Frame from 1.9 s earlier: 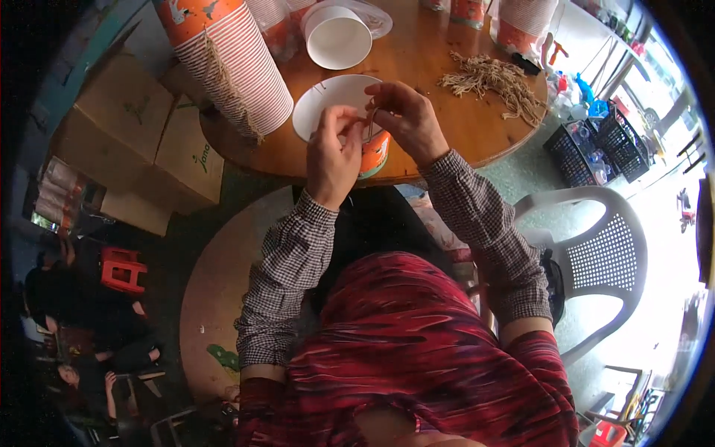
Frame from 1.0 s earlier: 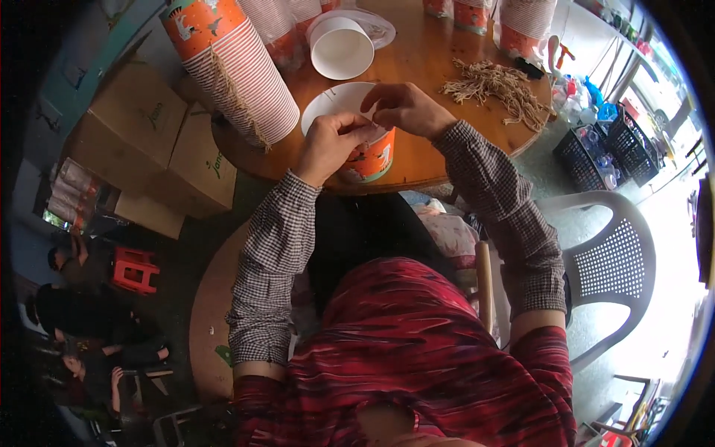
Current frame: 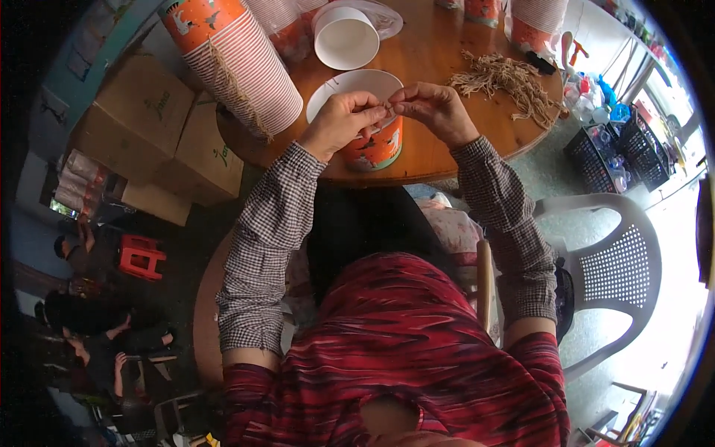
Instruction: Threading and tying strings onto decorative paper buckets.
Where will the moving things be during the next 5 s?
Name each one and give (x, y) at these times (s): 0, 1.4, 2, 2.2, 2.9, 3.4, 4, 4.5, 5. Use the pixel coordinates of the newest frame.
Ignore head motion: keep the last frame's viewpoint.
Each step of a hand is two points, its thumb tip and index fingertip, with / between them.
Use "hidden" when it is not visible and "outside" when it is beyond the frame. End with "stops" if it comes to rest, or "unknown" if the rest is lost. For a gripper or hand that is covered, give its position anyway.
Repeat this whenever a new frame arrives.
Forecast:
orange Halloween paper bucket: (357, 114) (382, 110) (381, 112) (381, 112) (393, 104) (391, 106) (388, 108) (381, 108) (378, 109)
beige twine string: (390, 107) (391, 117) (382, 112) (379, 104) (392, 93) (395, 89) (395, 90) (382, 97) (381, 99)
left hand: (384, 110)/(388, 115) (381, 112)/(387, 111) (383, 124)/(386, 132) (383, 120)/(391, 130) (375, 115)/(383, 118) (371, 112)/(374, 114) (379, 117)/(381, 114) (368, 120)/(376, 121) (371, 122)/(380, 120)
right hand: (400, 108)/(394, 99) (405, 111)/(403, 104) (414, 150)/(406, 140) (399, 142)/(393, 133) (393, 122)/(387, 119) (386, 122)/(390, 116) (395, 119)/(396, 114) (389, 127)/(384, 119) (391, 119)/(386, 116)

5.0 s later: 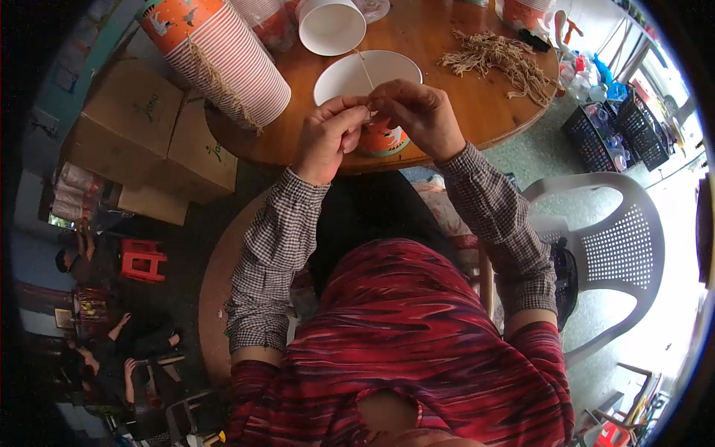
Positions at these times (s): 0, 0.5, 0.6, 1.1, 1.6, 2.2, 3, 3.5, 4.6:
left hand: (361, 107)/(370, 104) (366, 107)/(369, 105) (363, 108)/(365, 106) (365, 114)/(364, 109) (371, 110)/(372, 112) (367, 106)/(373, 108) (371, 111)/(373, 119) (367, 117)/(367, 124) (364, 105)/(360, 103)
right hand: (382, 102)/(376, 100) (385, 103)/(382, 98) (385, 103)/(383, 96) (389, 103)/(384, 94) (391, 106)/(387, 97) (383, 111)/(374, 106) (390, 104)/(388, 98) (385, 92)/(388, 89) (363, 86)/(360, 82)

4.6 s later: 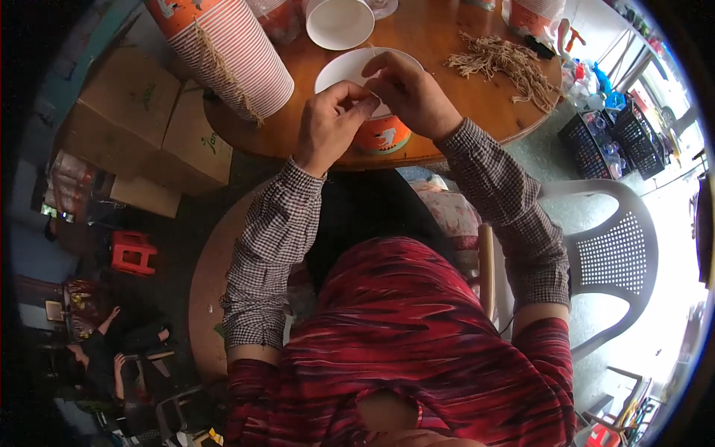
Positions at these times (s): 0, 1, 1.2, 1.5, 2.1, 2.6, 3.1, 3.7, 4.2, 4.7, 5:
orange Halloween paper bucket: (371, 98) (372, 98) (369, 98) (342, 94) (317, 3) (175, 2) (184, 2) (192, 7) (193, 4) (188, 1) (188, 1)
beige twine string: (374, 87) (361, 58) (357, 59) hidden hidden hidden (200, 9) (206, 18) (208, 19) (206, 23) (203, 23)
left hand: (374, 100)/(369, 98) (374, 119)/(373, 117) (372, 120)/(370, 117) (330, 107)/(327, 101) (273, 133)/(271, 123) (330, 215)/(328, 211) (336, 223)/(334, 217) (329, 211)/(329, 204) (212, 101)/(208, 96) (184, 31)/(177, 31) (186, 30)/(181, 29)
right hand: (376, 81)/(373, 77) (426, 97)/(426, 90) (421, 129)/(418, 112) (399, 140)/(400, 124) (371, 15)/(370, 15) unknown

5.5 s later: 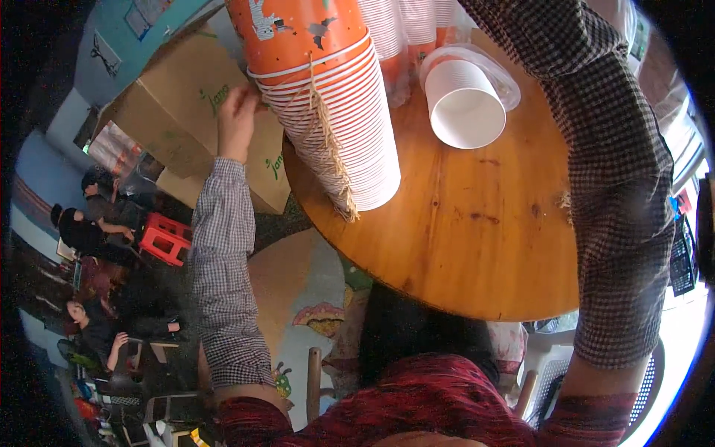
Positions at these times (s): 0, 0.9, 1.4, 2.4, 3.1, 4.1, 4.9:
beige twine string: (311, 68) (296, 85) (287, 87) hidden hidden hidden hidden
beige twine string: hidden hidden hidden hidden (503, 181) (537, 185) (541, 188)
left hand: (255, 89)/(258, 85) (288, 141)/(283, 128) (372, 218)/(364, 200) (478, 169)/(478, 164) (489, 169)/(492, 186) (485, 172)/(482, 188) (487, 173)/(480, 185)
right hand: outside outside (515, 110)/(515, 99) (565, 180)/(566, 182) (520, 181)/(519, 183) (497, 189)/(496, 191) (499, 189)/(501, 190)

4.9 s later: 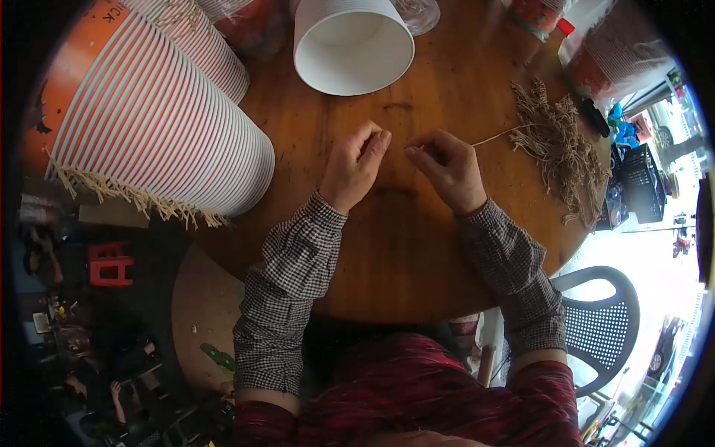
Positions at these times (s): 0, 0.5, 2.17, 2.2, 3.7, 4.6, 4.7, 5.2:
orange Halloween paper bucket: (354, 50) (354, 50) (359, 98) (361, 96) (353, 103) (376, 106) (377, 107) (391, 107)
beige twine string: (478, 143) (482, 142) (494, 141) (493, 143) (509, 143) (490, 156) (479, 156) (458, 145)
left hand: (390, 132)/(383, 149) (354, 105)/(340, 95) (384, 175)/(384, 172) (384, 173)/(385, 172) (395, 165)/(389, 151) (360, 161)/(351, 136) (346, 157)/(339, 136) (349, 155)/(350, 138)
right hand: (412, 151)/(415, 150) (421, 105)/(420, 106) (444, 141)/(438, 143) (440, 146)/(435, 147) (441, 147)/(435, 147) (425, 158)/(424, 154) (421, 166)/(422, 162) (391, 186)/(393, 179)

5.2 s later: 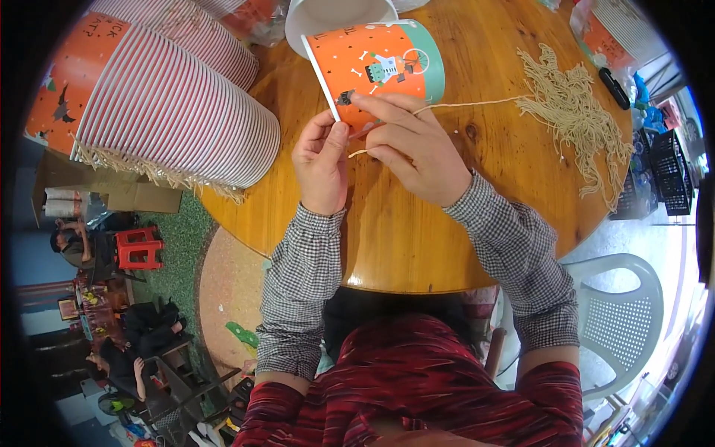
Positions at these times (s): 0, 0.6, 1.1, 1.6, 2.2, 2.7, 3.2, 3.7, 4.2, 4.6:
orange Halloween paper bucket: (373, 74) (373, 71) (376, 73) (345, 74) (349, 68) (361, 70) (349, 88) (345, 88) (344, 98) (357, 98)
beige twine string: (445, 105) (445, 116) (446, 115) (445, 124) (453, 132) (449, 116) (464, 134) (466, 140) (486, 136) (490, 144)
left hand: (337, 123)/(340, 108) (342, 122)/(347, 109) (343, 120)/(348, 111) (340, 121)/(342, 109) (344, 119)/(343, 112) (320, 106)/(327, 100) (361, 119)/(354, 119) (357, 122)/(352, 116) (349, 141)/(345, 114) (365, 144)/(361, 110)
right hand: (377, 149)/(379, 143) (383, 140)/(382, 133) (383, 140)/(378, 129) (384, 135)/(384, 130) (389, 143)/(387, 131) (385, 141)/(388, 132) (392, 159)/(393, 148) (386, 162)/(388, 155) (406, 130)/(410, 123) (409, 137)/(417, 129)

